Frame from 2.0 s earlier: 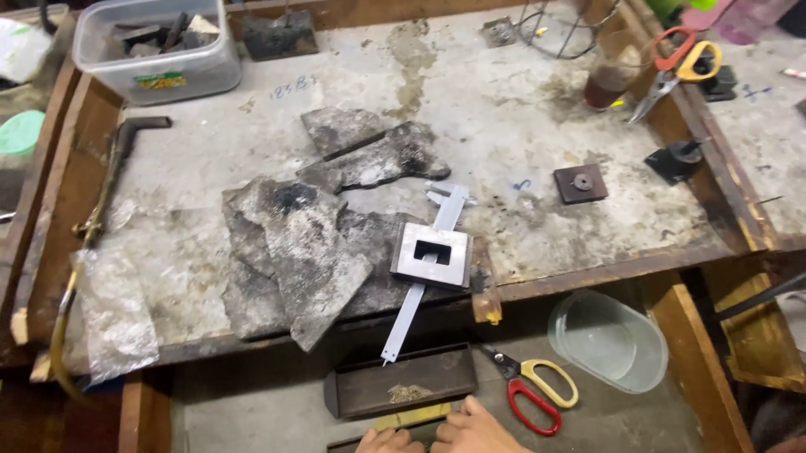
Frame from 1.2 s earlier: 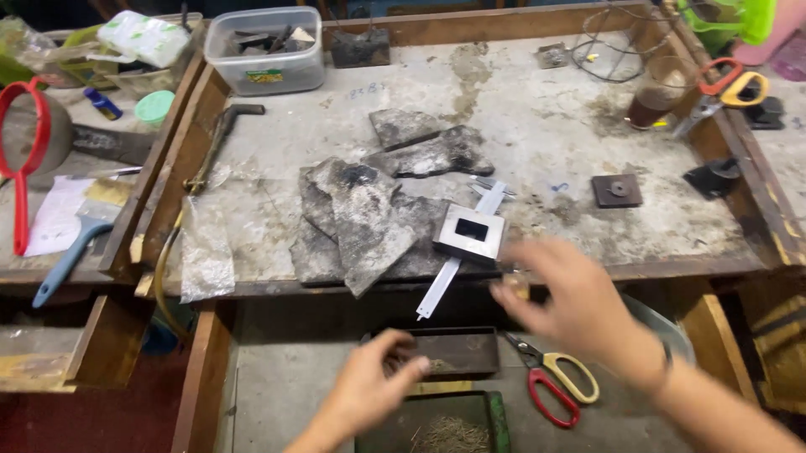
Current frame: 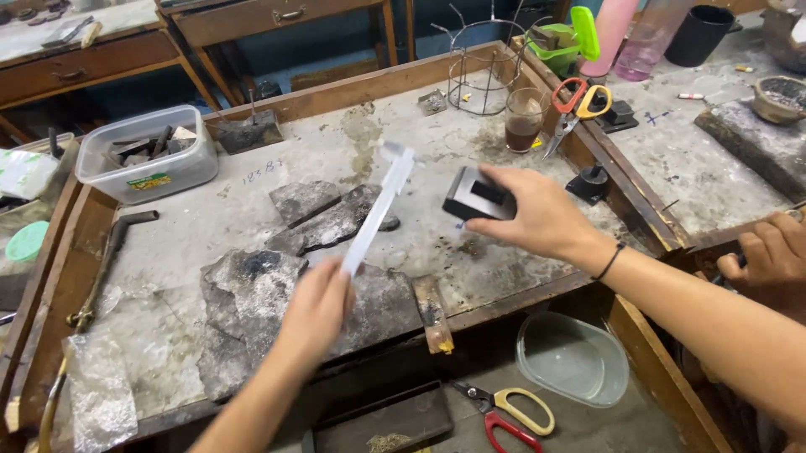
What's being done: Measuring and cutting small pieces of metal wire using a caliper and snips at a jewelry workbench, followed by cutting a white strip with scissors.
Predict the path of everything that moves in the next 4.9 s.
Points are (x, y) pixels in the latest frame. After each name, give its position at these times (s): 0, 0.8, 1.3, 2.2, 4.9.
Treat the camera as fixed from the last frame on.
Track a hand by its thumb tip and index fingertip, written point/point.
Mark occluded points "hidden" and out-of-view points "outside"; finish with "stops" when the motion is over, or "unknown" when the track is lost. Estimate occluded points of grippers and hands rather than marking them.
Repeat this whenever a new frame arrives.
silver vernier caliper: (375, 216) (401, 134) (392, 154) (405, 161) (406, 158)
rectangular metal block with slot: (482, 196) (518, 199) (533, 187) (556, 186) (434, 142)
left hand: (348, 273)/(366, 272) (393, 154)/(403, 164) (400, 166)/(397, 174) (434, 208)/(420, 210) unknown
right hand: (472, 230)/(483, 169) (509, 222)/(521, 170) (525, 212)/(539, 162) (542, 208)/(570, 170) (422, 168)/(408, 109)

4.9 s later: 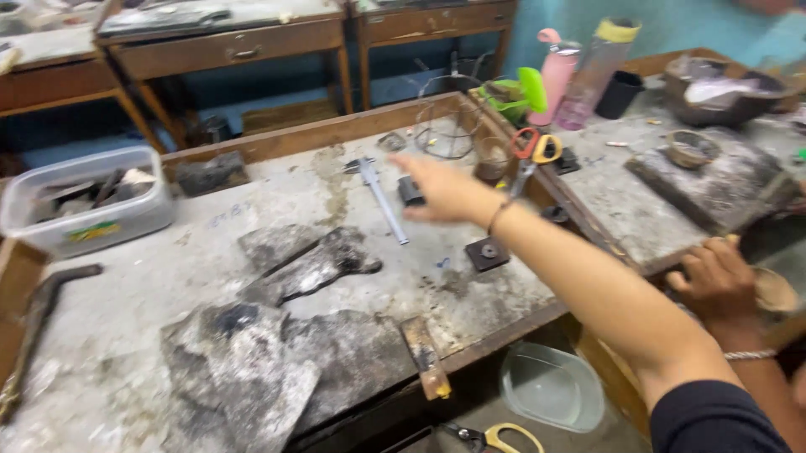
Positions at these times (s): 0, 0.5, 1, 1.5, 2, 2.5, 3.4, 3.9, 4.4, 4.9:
long notched stone slab with burn spot: (256, 377) (256, 377) (256, 377) (253, 399) (232, 388) (227, 380) (227, 370) outside outside outside
narrow jagged dark stone slab: (315, 267) (315, 267) (315, 267) (315, 267) (315, 267) (315, 267) (315, 267) (322, 282) (320, 281) (326, 305)
right hand: (408, 218)/(391, 162) (675, 259)/(688, 266) (681, 269)/(683, 275) outside outside outside outside (322, 248)/(328, 238) (328, 290)/(318, 244) (346, 313)/(336, 269)

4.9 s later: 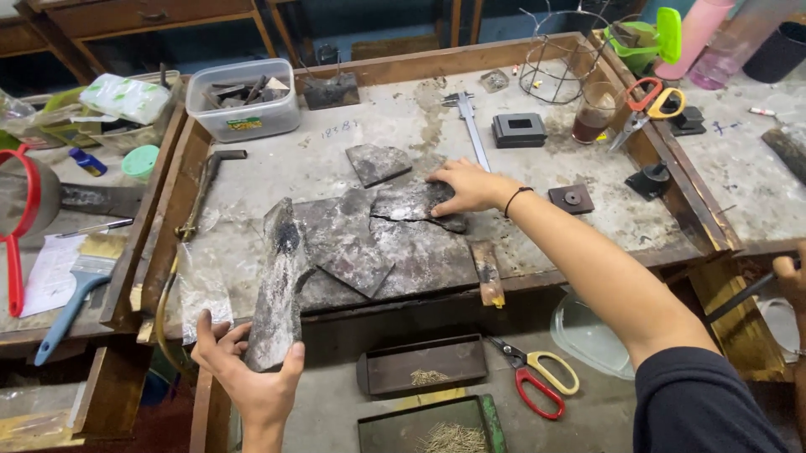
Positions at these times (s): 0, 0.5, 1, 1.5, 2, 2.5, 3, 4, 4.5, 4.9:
long notched stone slab with burn spot: (280, 286) (287, 284) (288, 285) (287, 285) (289, 288) (288, 286) (286, 283) (263, 282) stops
broad stone slab with square corner: (349, 244) (349, 244) (349, 244) (349, 244) (349, 244) (349, 244) (353, 241) (360, 257) (367, 255) (400, 243)
narrow jagged dark stone slab: (416, 204) (416, 203) (412, 202) (410, 198) (408, 201) (404, 203) (382, 216) stops
left hand: (292, 341)/(204, 312) (297, 342)/(208, 310) (299, 340)/(212, 308) (301, 341)/(211, 308) (302, 343)/(211, 307) (300, 342)/(207, 309) (298, 341)/(203, 311) (278, 340)/(175, 317) stops
right hand: (431, 214)/(427, 180) (431, 221)/(423, 179) (432, 221)/(418, 178) (436, 218)/(420, 176) (422, 211)/(416, 180) (395, 200)/(398, 174) (340, 285)/(347, 217) (373, 303)/(361, 243) (375, 296)/(367, 236) (416, 281)/(414, 221)

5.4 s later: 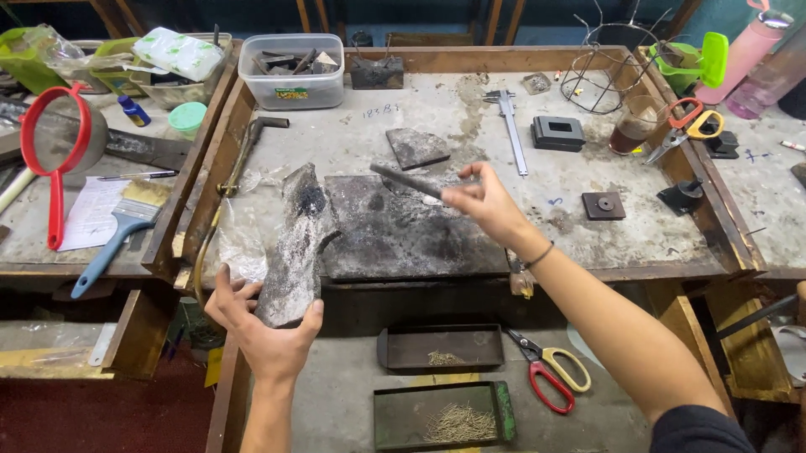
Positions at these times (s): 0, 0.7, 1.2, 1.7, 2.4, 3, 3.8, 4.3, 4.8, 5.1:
long notched stone slab with burn spot: (295, 247) (299, 245) (299, 244) (296, 246) (302, 214) (327, 169) (340, 148) (323, 147) (283, 185) (289, 203)
broad stone slab with square corner: (413, 182) (401, 139) (405, 155) (401, 236) stops
left hand: (313, 303)/(221, 268) (313, 303)/(222, 269) (312, 301)/(219, 268) (309, 299)/(214, 268) (331, 247)/(262, 199) (338, 200)/(292, 142) (316, 187)/(316, 130) (315, 190)/(295, 123) (301, 225)/(239, 184) (310, 243)/(247, 203)
right hand: (440, 197)/(454, 179) (428, 145)/(436, 156) (424, 183)/(446, 158) (424, 270)/(428, 221) (465, 318)/(457, 279) (526, 379)/(522, 346) (544, 386)/(528, 362) (543, 383)/(527, 366) (535, 387)/(519, 365) (525, 386)/(520, 366)

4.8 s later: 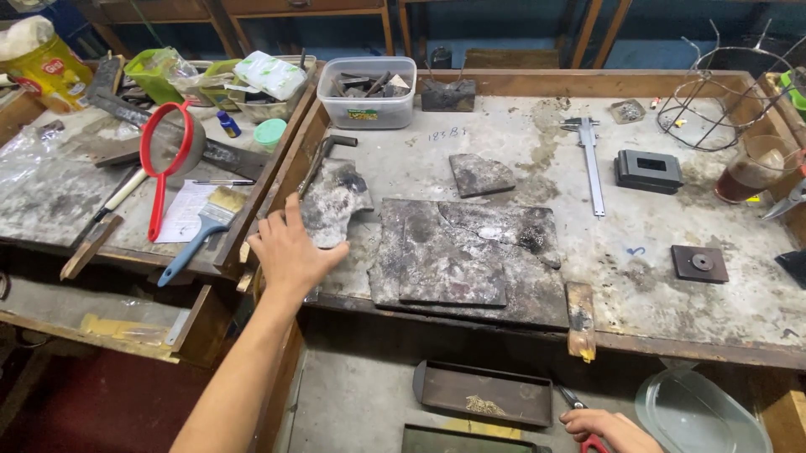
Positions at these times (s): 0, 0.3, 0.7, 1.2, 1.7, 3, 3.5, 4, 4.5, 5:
long notched stone slab with burn spot: (332, 203) (336, 221) (336, 238) (322, 247) (322, 247) (318, 243) (347, 191) (362, 193) (361, 194) (367, 185)
clear plastic bag: (290, 262) (290, 262) (290, 262) (290, 262) (278, 252) (287, 253) (310, 201) (324, 204) hidden hidden
left hand: (347, 242)/(295, 197) (354, 261)/(300, 215) (348, 284)/(300, 232) (301, 273)/(298, 248) (285, 268)/(292, 252) (280, 266)/(278, 258) (304, 206)/(299, 204) (346, 222)/(325, 195) (370, 241)/(334, 188) (385, 217)/(342, 179)
right hand: outside/(565, 425) (568, 452)/(564, 427) (569, 450)/(564, 424) (569, 448)/(567, 431) (567, 449)/(565, 427) (569, 450)/(565, 423) (563, 450)/(559, 424) outside/(560, 428) (566, 452)/(563, 427) outside/(561, 424)

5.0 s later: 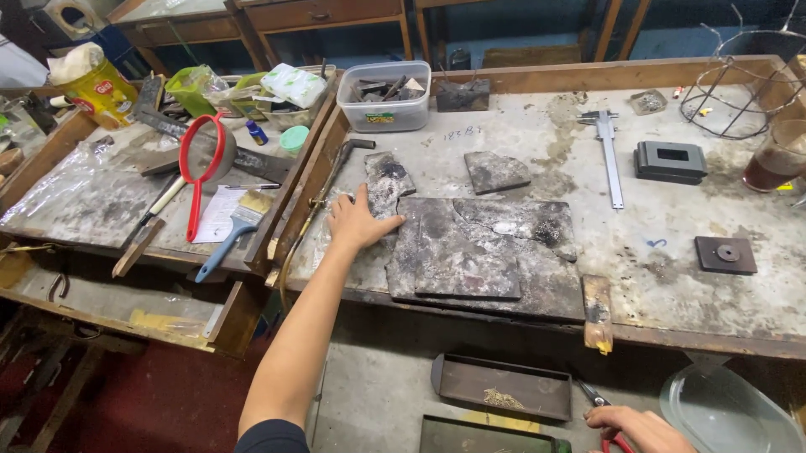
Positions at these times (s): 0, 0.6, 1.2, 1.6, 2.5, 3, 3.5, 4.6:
long notched stone slab with burn spot: (384, 186) (385, 187) (373, 182) (368, 162) (518, 131) (594, 131) (594, 144) (594, 144)
small triangular stone slab: (496, 171) (496, 171) (496, 171) (496, 171) (496, 171) (496, 171) (511, 176) (451, 162)
left hand: (402, 217)/(362, 182) (400, 226)/(361, 185) (376, 226)/(350, 168) (358, 217)/(340, 157) (503, 177)/(472, 147) (589, 170)/(549, 146) (545, 181)/(520, 154) (500, 186)/(493, 182)

